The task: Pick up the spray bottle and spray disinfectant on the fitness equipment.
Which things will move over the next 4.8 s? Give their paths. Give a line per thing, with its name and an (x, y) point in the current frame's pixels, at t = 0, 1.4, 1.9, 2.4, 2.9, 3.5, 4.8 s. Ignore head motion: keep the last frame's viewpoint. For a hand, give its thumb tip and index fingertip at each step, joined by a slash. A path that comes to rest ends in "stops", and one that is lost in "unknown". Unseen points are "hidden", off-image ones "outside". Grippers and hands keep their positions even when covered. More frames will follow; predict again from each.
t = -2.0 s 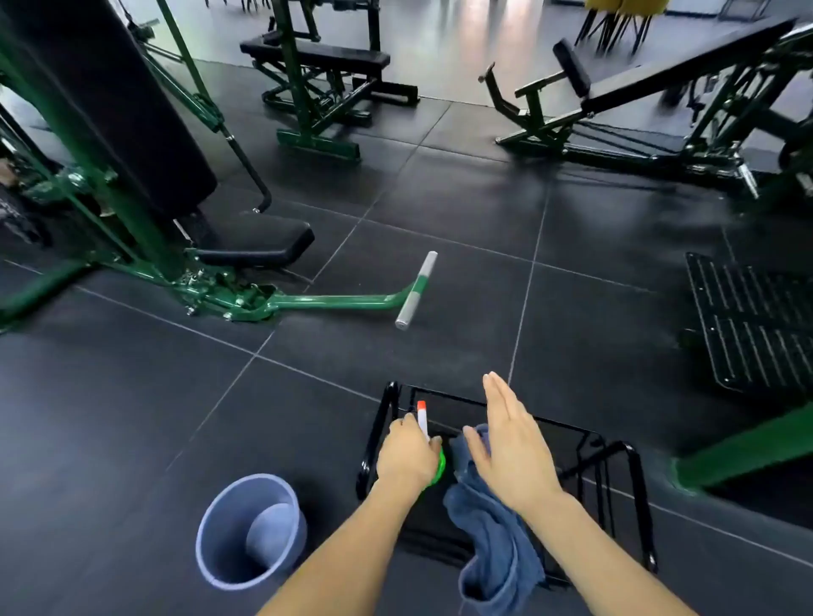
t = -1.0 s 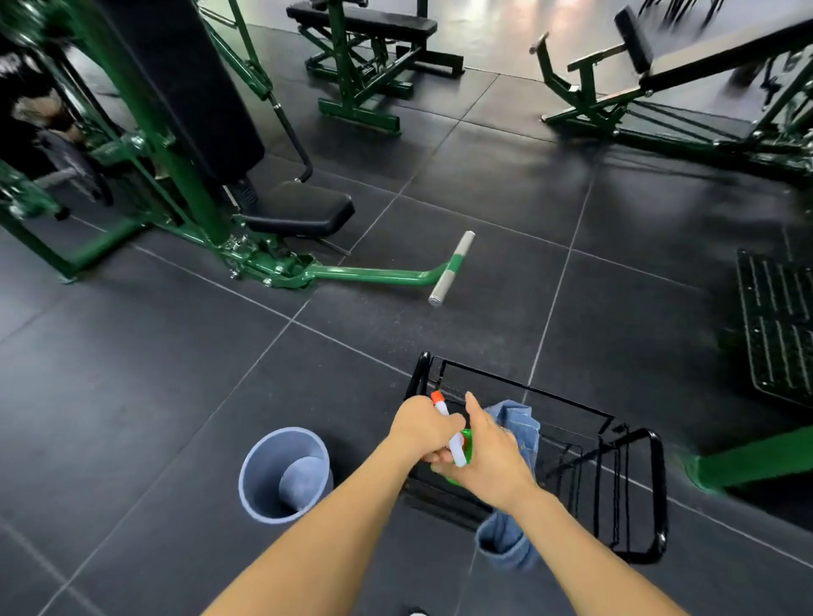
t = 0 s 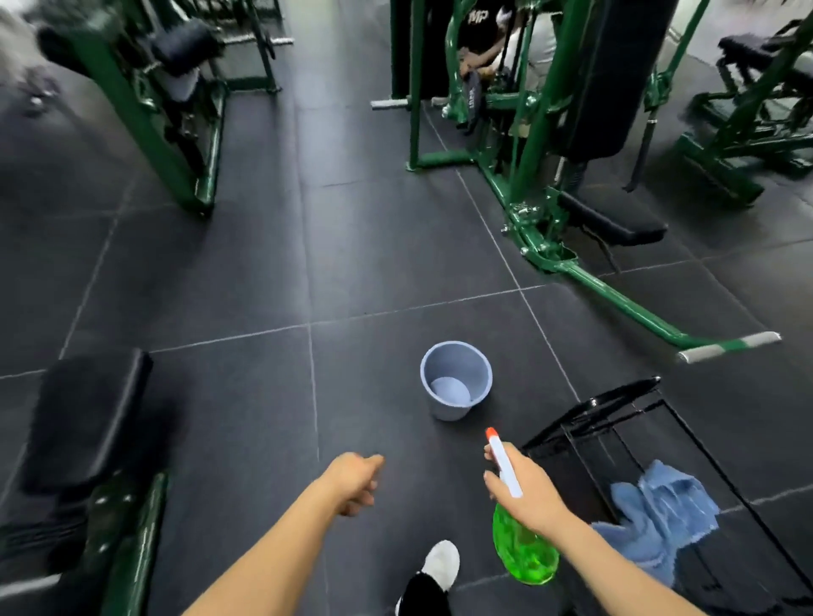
green spray bottle: (521, 527) (60, 597) (57, 533) outside outside (29, 376) (141, 328)
left hand: (380, 461)/(376, 478) outside outside outside outside outside outside
right hand: (483, 477)/(483, 444) outside outside outside outside outside (79, 336)/(89, 332)

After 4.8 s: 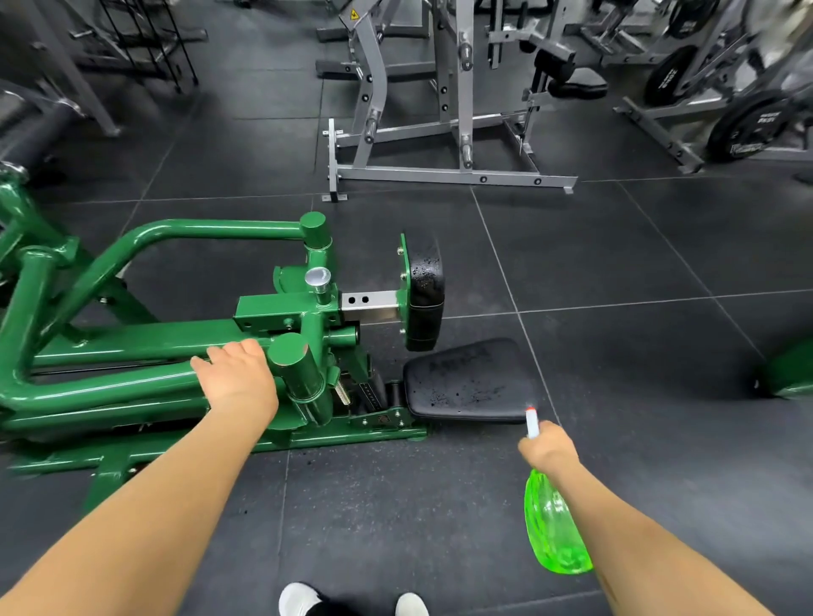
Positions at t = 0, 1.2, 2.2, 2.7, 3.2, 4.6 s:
green spray bottle: (551, 505) (543, 509) (504, 409) (510, 354) (531, 313) (445, 368)
left hand: (256, 389)/(237, 343) (435, 437)/(445, 406) (349, 378)/(358, 343) (359, 341)/(361, 307) (402, 315)/(397, 290) (316, 396)/(289, 331)
right hand: (529, 440)/(536, 440) (520, 448)/(523, 447) (470, 364)/(466, 354) (478, 312)/(474, 294) (483, 292)/(479, 284) (404, 331)/(399, 325)

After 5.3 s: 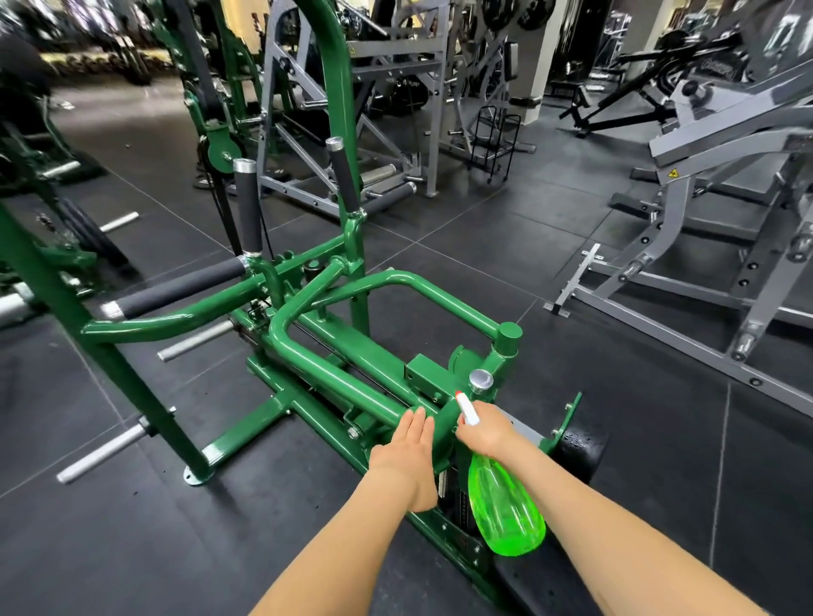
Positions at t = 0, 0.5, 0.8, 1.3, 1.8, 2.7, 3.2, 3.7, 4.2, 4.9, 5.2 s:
green spray bottle: (500, 489) (510, 507) (461, 514) (350, 497) (293, 455) (347, 338) (384, 342) (418, 364) (394, 415) (341, 561) (357, 560)
left hand: (409, 476)/(428, 410) (414, 476)/(429, 413) (340, 476)/(353, 416) (282, 470)/(298, 419) (236, 454)/(253, 406) (272, 346)/(279, 314) (295, 337)/(292, 326) (294, 353)/(318, 329) (265, 390)/(300, 361) (224, 450)/(266, 421) (219, 426)/(257, 392)
right hand: (464, 426)/(468, 431) (478, 444)/(479, 442) (423, 443)/(423, 447) (327, 431)/(323, 436) (274, 396)/(268, 402) (314, 303)/(316, 305) (353, 320)/(341, 319) (388, 326)/(394, 317) (366, 361)/(388, 354) (356, 489)/(351, 485) (358, 483)/(362, 480)

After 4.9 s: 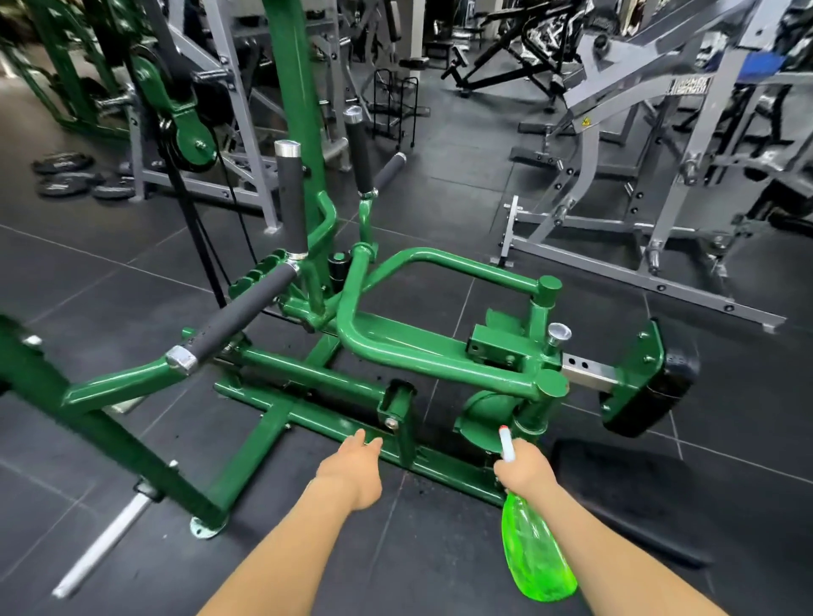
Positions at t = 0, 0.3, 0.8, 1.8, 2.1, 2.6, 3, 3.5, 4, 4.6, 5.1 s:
green spray bottle: (533, 533) (541, 528) (407, 448) (340, 394) (339, 373) (315, 314) (324, 356) (345, 374) (372, 329) (362, 315) (310, 326)
left hand: (359, 476)/(377, 432) (350, 453)/(366, 405) (219, 384)/(188, 322) (213, 360)/(199, 328) (235, 328)/(226, 279) (225, 311)/(238, 305) (224, 315)/(237, 303) (239, 325)/(247, 309) (268, 303)/(260, 261) (271, 296)/(277, 288) (202, 295)/(198, 300)
right hand: (506, 466)/(508, 463) (507, 459)/(503, 456) (359, 407)/(349, 404) (299, 341)/(296, 340) (300, 322)/(297, 320) (288, 256)/(284, 253) (297, 301)/(289, 301) (323, 318)/(322, 322) (340, 281)/(339, 285) (332, 280)/(327, 277) (261, 289)/(251, 281)

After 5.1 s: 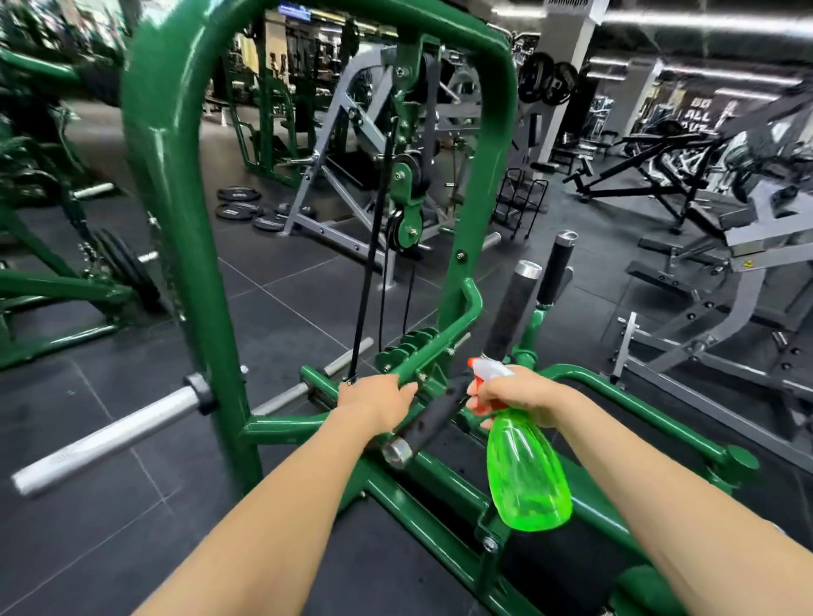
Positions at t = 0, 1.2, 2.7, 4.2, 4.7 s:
green spray bottle: (523, 457) (278, 556) (363, 434) (267, 475) (154, 523)
left hand: (411, 384)/(394, 381) (137, 476)/(153, 427) (217, 417)/(220, 417) (200, 412)/(213, 401) (36, 491)/(50, 451)
right hand: (475, 399)/(469, 389) (267, 474)/(255, 474) (370, 381)/(383, 384) (243, 422)/(238, 415) (142, 454)/(139, 447)

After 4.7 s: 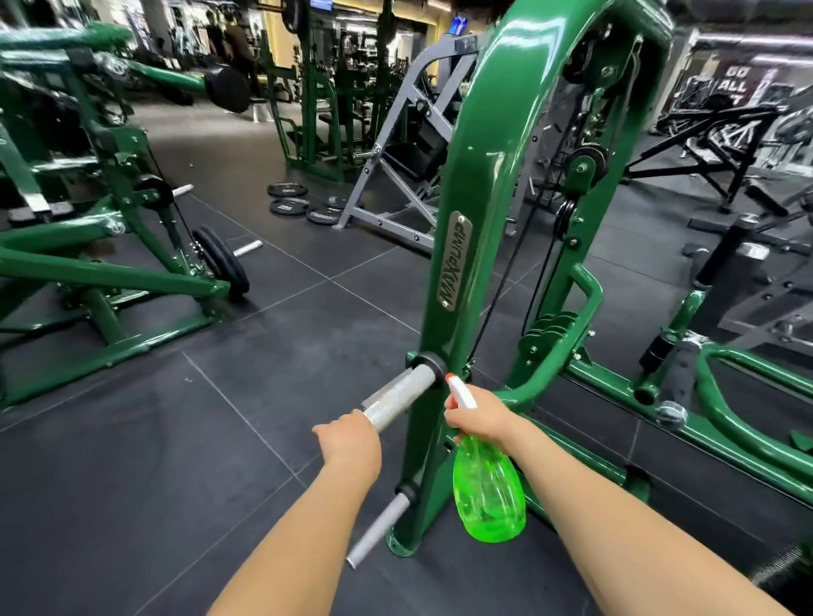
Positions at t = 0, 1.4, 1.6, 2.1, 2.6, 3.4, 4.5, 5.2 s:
green spray bottle: (485, 472) (475, 592) (464, 597) (471, 612) (425, 600) (332, 601) (322, 447) (329, 418)
left hand: (357, 449)/(350, 417) (363, 527)/(338, 487) (377, 554)/(365, 513) (387, 578)/(376, 537) (349, 568)/(353, 532) (282, 543)/(300, 512) (298, 404)/(308, 386) (324, 391)/(339, 381)
right hand: (452, 418)/(448, 411) (437, 532)/(433, 530) (434, 537)/(433, 535) (441, 558)/(441, 549) (408, 546)/(411, 539) (346, 561)/(346, 554) (333, 426)/(337, 416) (342, 402)/(344, 394)

